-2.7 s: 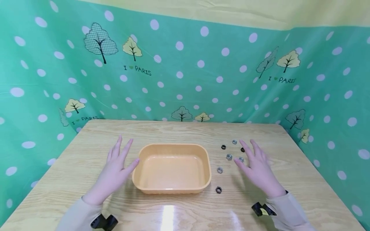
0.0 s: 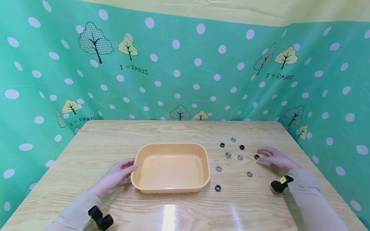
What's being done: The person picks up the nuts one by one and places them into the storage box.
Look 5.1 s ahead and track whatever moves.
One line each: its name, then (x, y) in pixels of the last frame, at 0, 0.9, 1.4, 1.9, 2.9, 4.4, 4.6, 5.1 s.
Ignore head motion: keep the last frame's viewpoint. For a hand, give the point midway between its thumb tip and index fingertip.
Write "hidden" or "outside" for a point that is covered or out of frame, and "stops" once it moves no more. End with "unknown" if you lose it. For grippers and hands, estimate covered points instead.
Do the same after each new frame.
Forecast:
black hex nut: (257, 157) (256, 157) (256, 157) (259, 154) (244, 143) (192, 135) (186, 136) (165, 140)
right hand: (257, 156) (256, 158) (256, 159) (257, 156) (243, 144) (190, 137) (184, 137) (163, 142)

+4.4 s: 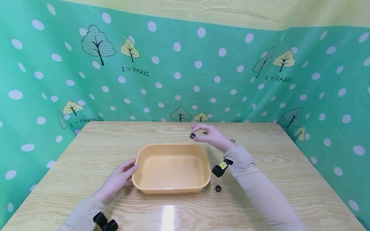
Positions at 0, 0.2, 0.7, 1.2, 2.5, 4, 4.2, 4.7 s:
black hex nut: (193, 135) (187, 136) (166, 141) (157, 150) (155, 170) stops
right hand: (191, 137) (184, 138) (164, 143) (154, 153) (152, 172) stops

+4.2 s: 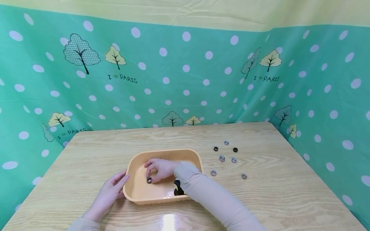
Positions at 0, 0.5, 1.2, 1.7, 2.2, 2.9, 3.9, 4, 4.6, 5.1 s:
right hand: (147, 183) (147, 181) (146, 175) (152, 168) (163, 163) (192, 160) (230, 166) (232, 166) (239, 170) (241, 173)

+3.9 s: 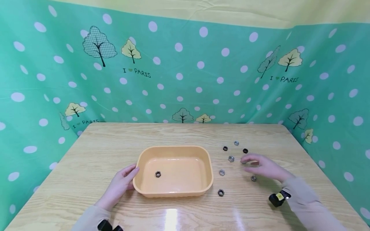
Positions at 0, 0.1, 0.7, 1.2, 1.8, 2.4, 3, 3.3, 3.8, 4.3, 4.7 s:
right hand: (241, 167) (243, 167) (249, 172) (251, 175) (251, 181) stops

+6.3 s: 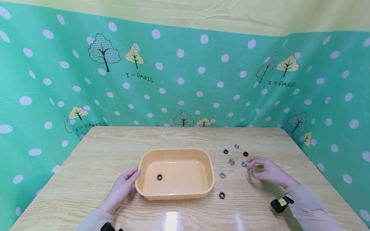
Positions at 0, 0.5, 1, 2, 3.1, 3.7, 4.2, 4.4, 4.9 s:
silver hex nut: (250, 171) (245, 168) (241, 167) (232, 165) (227, 163) (224, 162) (221, 161) (220, 159) (212, 155)
right hand: (249, 174) (245, 171) (241, 170) (231, 169) (226, 166) (223, 165) (219, 163) (219, 162) (210, 158)

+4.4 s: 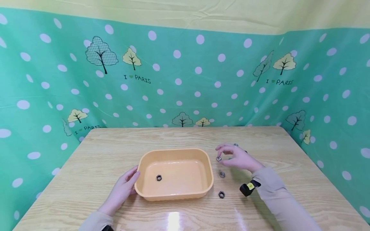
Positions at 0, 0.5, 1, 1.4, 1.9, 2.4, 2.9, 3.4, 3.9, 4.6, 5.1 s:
silver hex nut: (219, 158) (210, 155) (201, 153) (193, 153) (192, 152) (186, 151) (177, 150) (167, 155) (165, 158) (163, 166) (163, 169)
right hand: (217, 162) (209, 158) (199, 156) (191, 156) (189, 155) (184, 153) (175, 153) (164, 158) (162, 161) (160, 169) (161, 172)

